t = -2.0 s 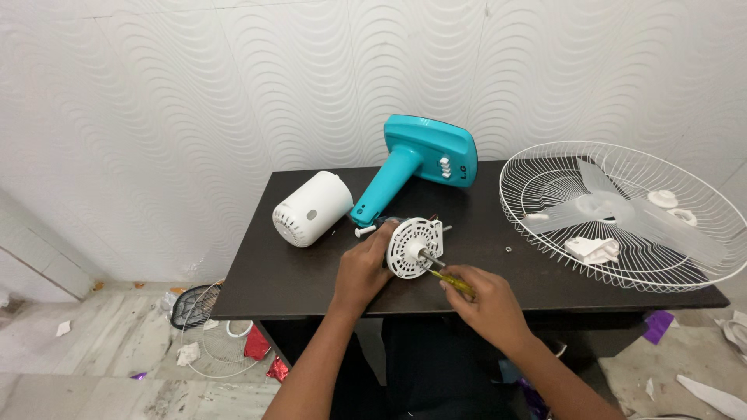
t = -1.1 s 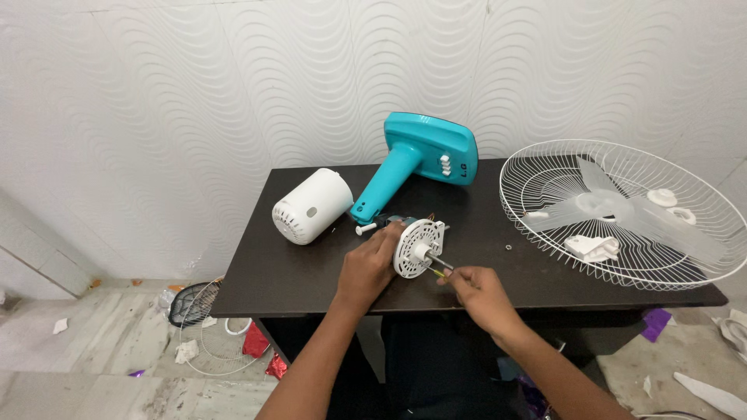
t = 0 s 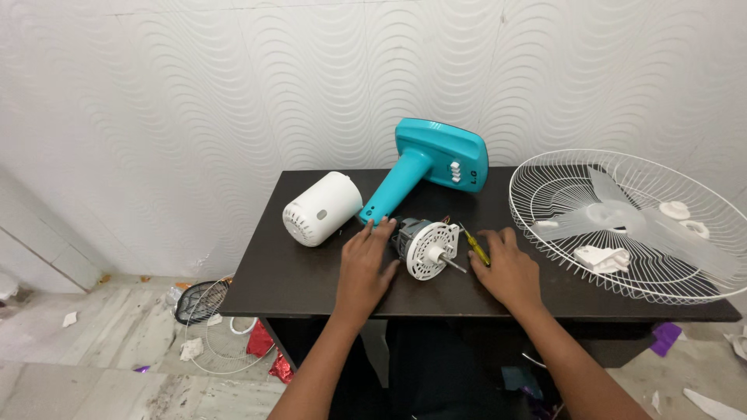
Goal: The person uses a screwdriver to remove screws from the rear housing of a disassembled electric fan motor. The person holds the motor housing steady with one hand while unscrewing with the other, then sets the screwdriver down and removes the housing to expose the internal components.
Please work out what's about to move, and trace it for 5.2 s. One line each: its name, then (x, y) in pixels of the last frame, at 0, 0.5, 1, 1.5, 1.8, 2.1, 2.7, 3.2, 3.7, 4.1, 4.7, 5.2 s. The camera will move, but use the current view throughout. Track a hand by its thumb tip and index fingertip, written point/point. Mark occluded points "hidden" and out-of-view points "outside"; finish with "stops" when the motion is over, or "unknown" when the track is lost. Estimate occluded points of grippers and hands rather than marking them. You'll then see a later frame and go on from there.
white wire fan grille holding blade and small parts: (629, 223) (629, 223) (632, 220) (627, 215) (628, 211) (633, 210) (652, 214) (646, 218) (625, 223) (618, 226) stops
small metal screw: hidden hidden hidden hidden hidden hidden hidden hidden hidden (487, 239) (471, 254) (442, 267)
left hand: (396, 265)/(393, 220) (397, 262)/(390, 219) (395, 264)/(392, 223) (393, 265)/(391, 225) (392, 264)/(391, 225) (463, 304)/(476, 293) (526, 229)/(526, 202) (514, 227)/(516, 227) (497, 233)/(503, 225) (489, 245)/(472, 224) (451, 300)/(452, 250) (427, 287)/(428, 222)
right hand: (471, 254)/(482, 235) (528, 235)/(537, 224) (558, 261)/(564, 254) (575, 253)/(580, 244) (572, 249)/(575, 243) (576, 252)/(576, 245) (605, 261)/(606, 252) (595, 277)/(595, 268) (563, 272)/(565, 259) (488, 264)/(493, 237) (474, 259)/(473, 244) (446, 275)/(445, 264)

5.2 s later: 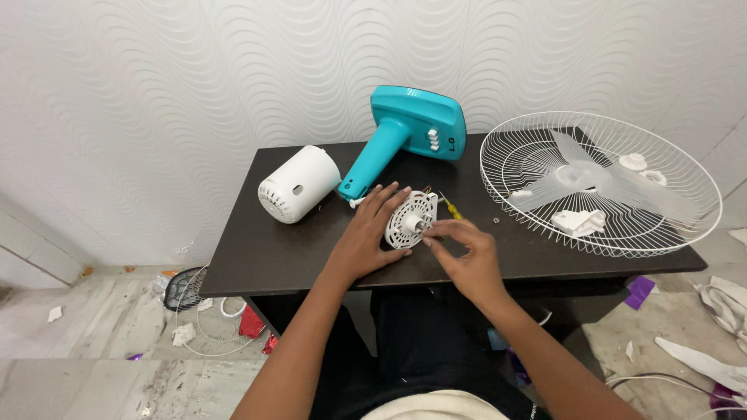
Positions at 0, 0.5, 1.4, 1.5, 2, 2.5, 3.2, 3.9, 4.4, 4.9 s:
fan motor with white vented cover: (407, 218) (403, 217) (395, 222) (395, 221) (402, 224) (403, 224) (398, 223) (398, 222) (399, 222) (392, 220)
small metal screw: (423, 234) (417, 231) (397, 210) (395, 219) (400, 239) (404, 236) hidden hidden hidden hidden
left hand: (410, 256)/(408, 191) (408, 256)/(396, 189) (401, 237)/(387, 187) (402, 236)/(385, 187) (400, 247)/(393, 189) (397, 247)/(397, 200) (397, 243)/(395, 199) (396, 243)/(393, 200) (394, 243)/(393, 200) (398, 242)/(386, 194)
right hand: (427, 241)/(426, 231) (422, 234)/(420, 226) (403, 213)/(403, 201) (400, 225)/(399, 213) (405, 246)/(405, 239) (408, 243)/(408, 233) (403, 239)/(406, 232) (406, 234)/(408, 225) (410, 236)/(409, 227) (398, 233)/(403, 226)

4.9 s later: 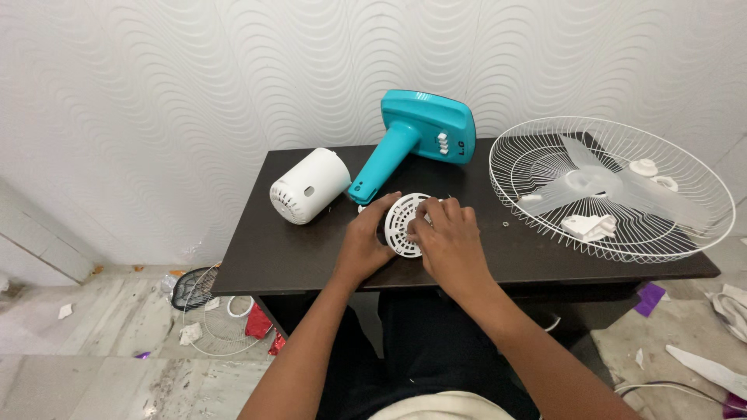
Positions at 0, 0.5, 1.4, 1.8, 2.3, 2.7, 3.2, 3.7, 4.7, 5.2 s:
yellow-handled screwdriver: (454, 203) (454, 203) (454, 203) (454, 203) (467, 219) (458, 219) (463, 213) (437, 228) (434, 233) (432, 236)
right hand: (410, 236)/(415, 229) (407, 236)/(414, 230) (409, 237)/(410, 231) (406, 237)/(412, 231) (456, 222)/(460, 209) (463, 230)/(466, 215) (480, 216)/(469, 211) (454, 237)/(449, 225) (448, 245)/(442, 232) (442, 245)/(442, 233)

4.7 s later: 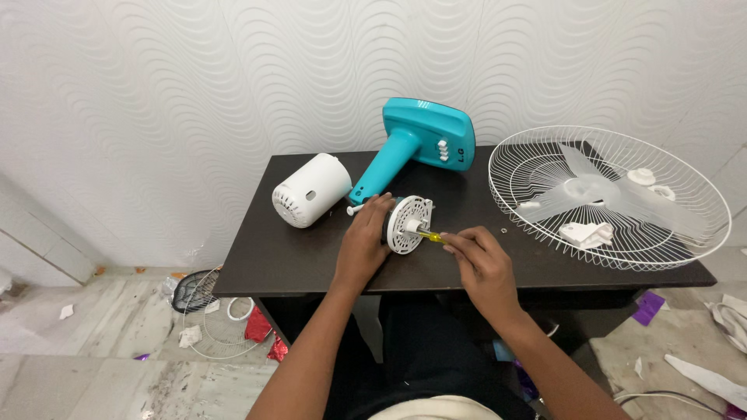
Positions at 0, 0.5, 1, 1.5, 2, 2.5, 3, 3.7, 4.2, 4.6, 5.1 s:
right hand: (447, 248)/(442, 236) (442, 248)/(441, 237) (438, 252)/(446, 242) (438, 248)/(446, 238) (437, 248)/(450, 241) (433, 249)/(446, 246) stops

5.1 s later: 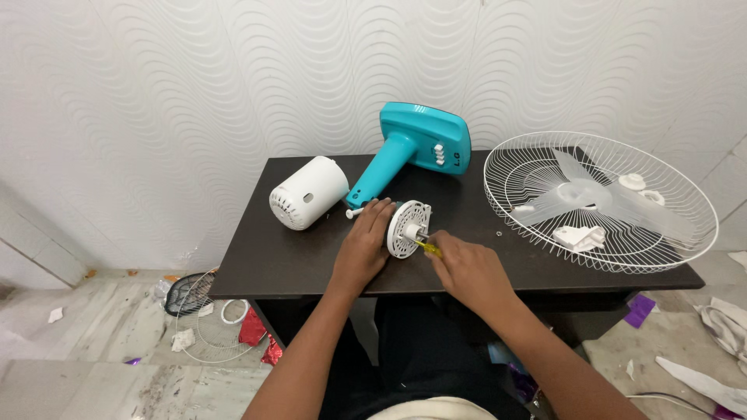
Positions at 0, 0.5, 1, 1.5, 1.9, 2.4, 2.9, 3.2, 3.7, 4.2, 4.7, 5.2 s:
yellow-handled screwdriver: (427, 246) (429, 245) (428, 243) (424, 241) (420, 239) (428, 245) (427, 249) (418, 247) (419, 249) (432, 262) (436, 262) (438, 257)
right hand: (427, 255)/(435, 245) (423, 253)/(436, 239) (423, 248)/(440, 244) (424, 248)/(433, 252) (423, 255)/(430, 246) (417, 249)/(422, 242) (421, 259)/(422, 244) (422, 263)/(424, 246) (417, 259)/(419, 248) (414, 252)/(416, 254) (424, 258)/(420, 261) (438, 265)/(436, 255)

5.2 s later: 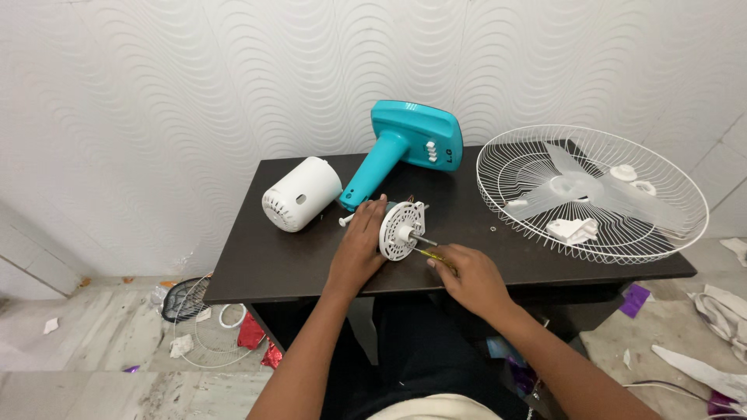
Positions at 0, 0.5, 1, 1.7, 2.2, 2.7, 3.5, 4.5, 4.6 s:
yellow-handled screwdriver: (432, 255) (425, 253) (426, 253) (427, 255) (426, 256) (446, 229) (440, 235) (434, 232) (434, 232)
right hand: (432, 263)/(430, 253) (425, 262)/(430, 253) (433, 249)/(426, 262) (429, 267)/(436, 257) (428, 256)/(428, 270) (447, 236)/(443, 226) (433, 235)/(431, 229) (425, 237)/(435, 226) (426, 239)/(434, 227)

